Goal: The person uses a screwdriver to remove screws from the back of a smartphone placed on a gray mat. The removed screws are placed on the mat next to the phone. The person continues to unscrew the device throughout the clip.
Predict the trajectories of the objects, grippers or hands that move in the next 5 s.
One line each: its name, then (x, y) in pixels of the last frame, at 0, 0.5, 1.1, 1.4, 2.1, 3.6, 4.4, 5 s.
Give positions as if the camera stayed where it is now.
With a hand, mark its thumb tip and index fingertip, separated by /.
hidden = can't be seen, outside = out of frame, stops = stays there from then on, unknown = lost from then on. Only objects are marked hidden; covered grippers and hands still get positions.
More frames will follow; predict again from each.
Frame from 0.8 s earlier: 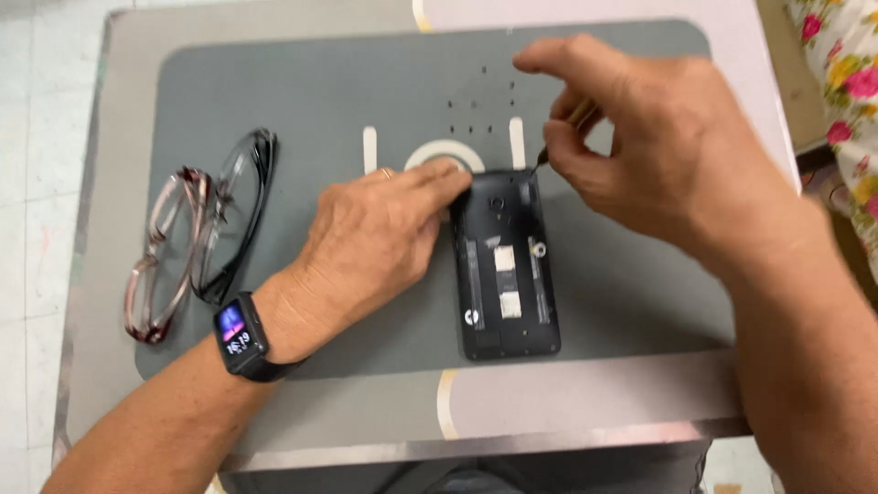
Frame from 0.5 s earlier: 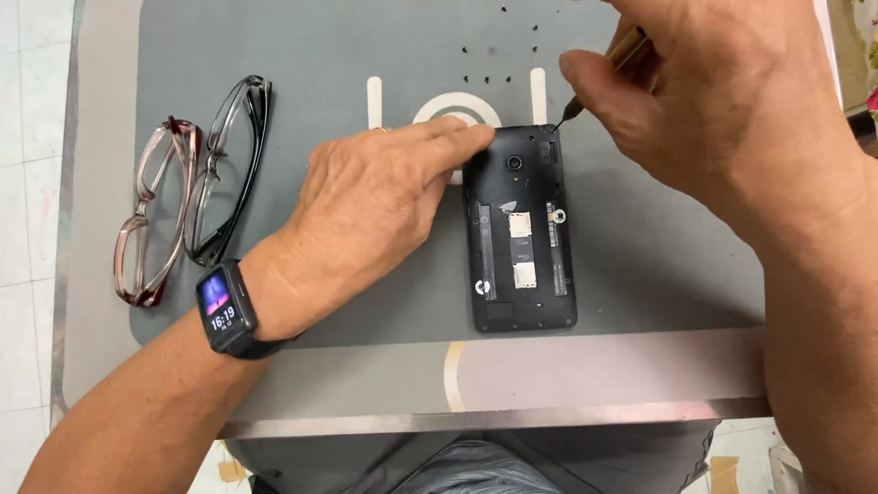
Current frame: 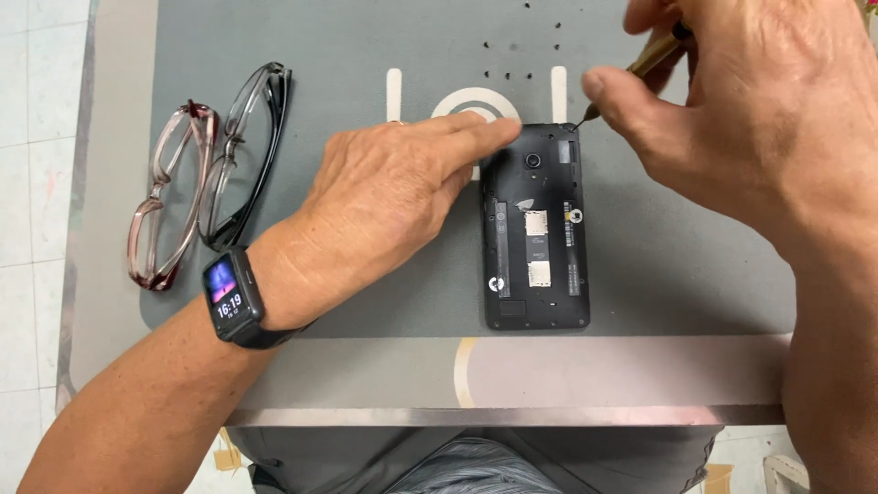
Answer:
left hand: (459, 159)/(511, 130) (420, 149)/(499, 90) (449, 139)/(495, 95) (454, 140)/(495, 101) (453, 143)/(494, 108) (455, 135)/(492, 102) (451, 131)/(490, 107) (450, 135)/(492, 112)
right hand: (598, 75)/(650, 34) (617, 49)/(610, 22) (617, 62)/(595, 1) (631, 79)/outside (608, 59)/outside (622, 67)/outside (601, 63)/outside (627, 85)/outside

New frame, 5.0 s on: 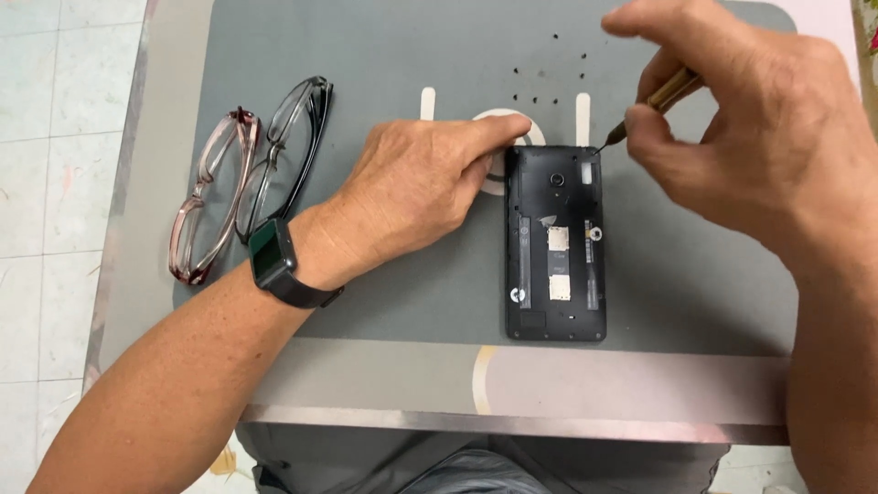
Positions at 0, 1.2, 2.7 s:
brass precision screwdriver: (663, 95) (669, 83) (651, 45)
left hand: (483, 150)/(524, 131) (486, 172)/(522, 150) (470, 178)/(488, 180)
right hand: (654, 111)/(615, 29) (631, 83)/(636, 1) (680, 31)/(682, 37)

